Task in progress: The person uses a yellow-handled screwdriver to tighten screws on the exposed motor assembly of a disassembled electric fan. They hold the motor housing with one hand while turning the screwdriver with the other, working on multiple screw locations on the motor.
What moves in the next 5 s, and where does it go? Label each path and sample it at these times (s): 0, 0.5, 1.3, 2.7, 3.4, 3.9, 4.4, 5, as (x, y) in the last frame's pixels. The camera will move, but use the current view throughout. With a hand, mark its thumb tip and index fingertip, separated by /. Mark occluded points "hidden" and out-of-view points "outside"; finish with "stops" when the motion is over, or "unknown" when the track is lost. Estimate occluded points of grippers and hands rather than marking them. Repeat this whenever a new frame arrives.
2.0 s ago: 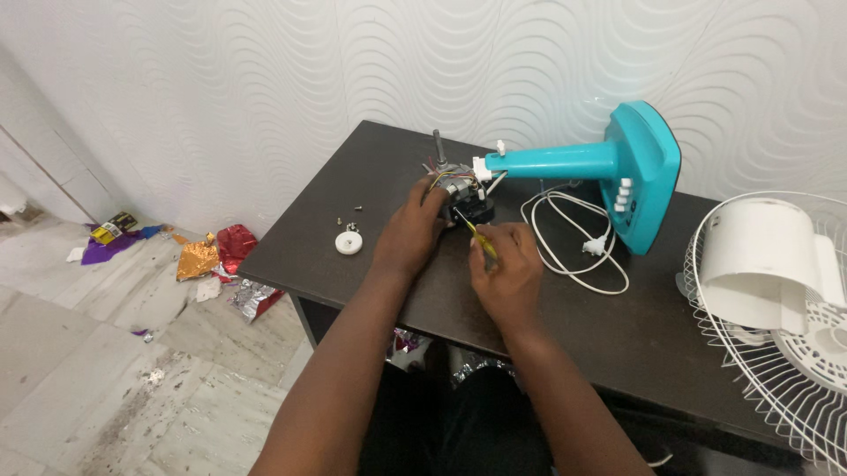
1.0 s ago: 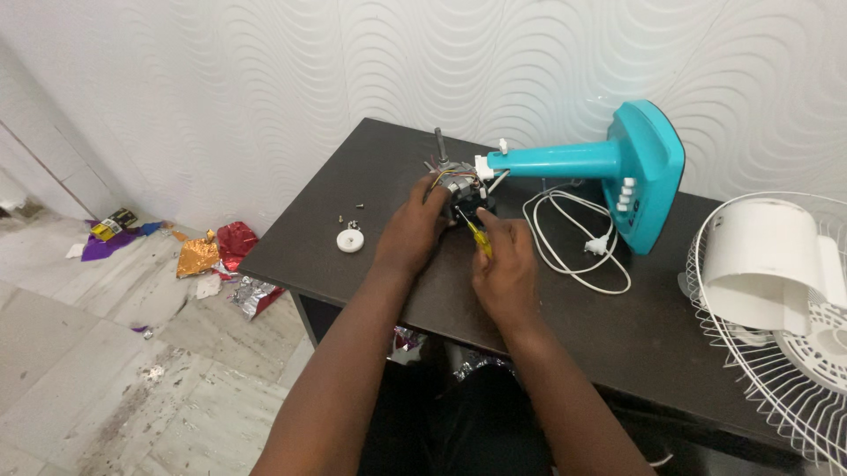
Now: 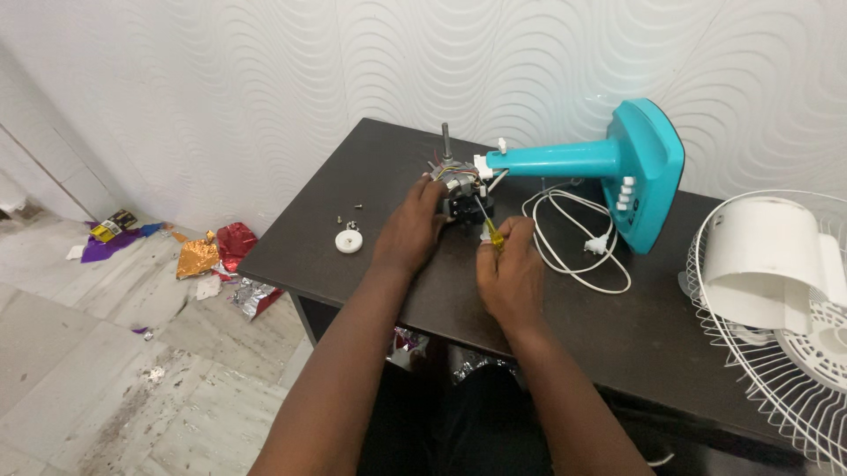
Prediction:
yellow-handled screwdriver: (494, 234) (475, 243) (482, 244) (481, 242) (477, 236) (478, 240) stops
right hand: (488, 239)/(503, 232) (471, 251)/(479, 236) (477, 243)/(486, 241) (477, 238)/(483, 246) (475, 241)/(494, 248) (483, 243)/(493, 257) (475, 245)/(487, 237) (472, 248)/(489, 229)

